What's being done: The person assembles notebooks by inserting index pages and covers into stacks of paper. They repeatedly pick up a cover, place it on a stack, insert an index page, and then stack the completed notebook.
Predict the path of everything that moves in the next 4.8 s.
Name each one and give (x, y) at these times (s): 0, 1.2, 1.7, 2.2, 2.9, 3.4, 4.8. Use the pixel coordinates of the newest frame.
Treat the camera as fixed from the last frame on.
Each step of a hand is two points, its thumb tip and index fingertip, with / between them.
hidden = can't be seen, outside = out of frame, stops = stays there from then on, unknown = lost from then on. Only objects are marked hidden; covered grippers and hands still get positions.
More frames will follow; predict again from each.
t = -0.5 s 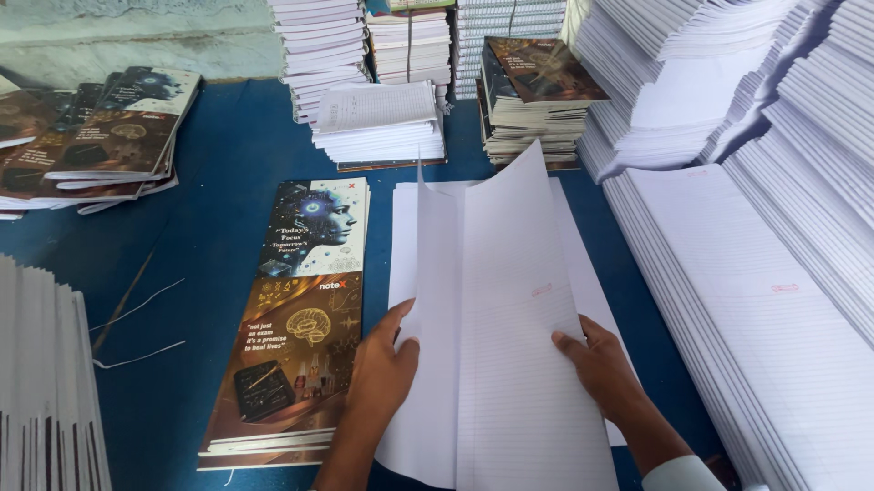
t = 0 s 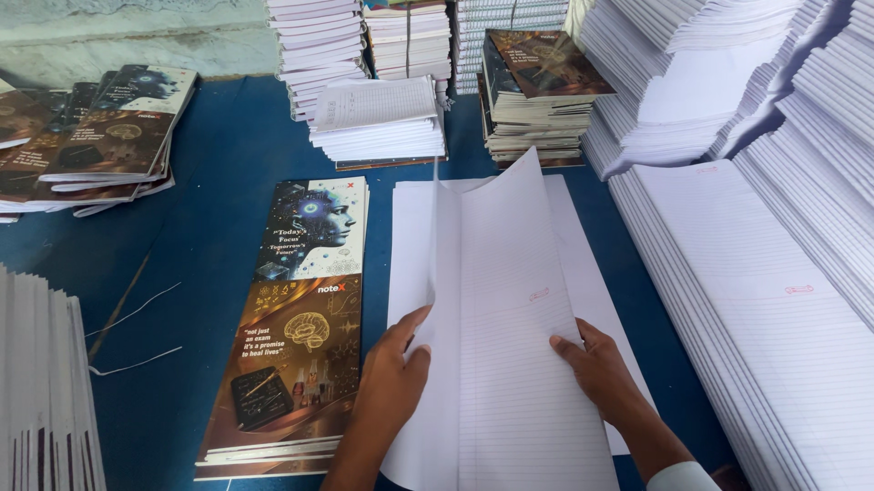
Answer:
left hand: (422, 349)/(422, 308) (448, 365)/(448, 354) (512, 402)/(480, 368) (564, 482)/(561, 412) (533, 440)/(527, 394) (519, 425)/(518, 408) (537, 403)/(538, 362)
right hand: (555, 340)/(556, 336) (547, 349)/(552, 344) (546, 347)/(551, 344) (549, 345)/(546, 345) (548, 341)/(544, 346) (550, 366)/(544, 352) (543, 349)/(538, 352)

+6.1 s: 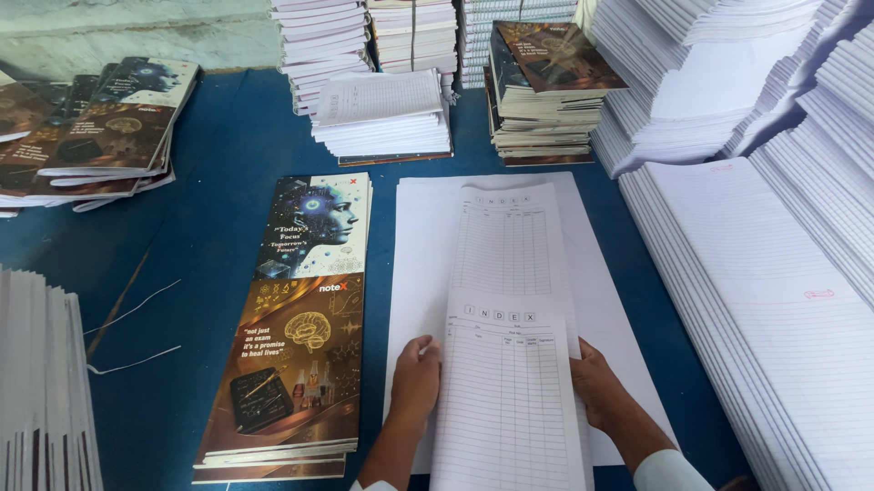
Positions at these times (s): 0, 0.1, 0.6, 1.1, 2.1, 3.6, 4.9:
ruled paper bundle with index sheet: (508, 338) (507, 337) (507, 301) (505, 288) (507, 289) (496, 289) (509, 304)
left hand: (434, 343)/(433, 340) (439, 341)/(449, 347) (419, 311)/(434, 318) (436, 314)/(452, 313) (437, 315)/(453, 316) (440, 310)/(452, 312) (459, 331)/(469, 324)
right hand: (542, 349)/(545, 346) (542, 348)/(541, 345) (546, 342)/(538, 333) (549, 339)/(543, 331) (549, 339)/(544, 329) (552, 348)/(542, 339) (548, 327)/(553, 314)

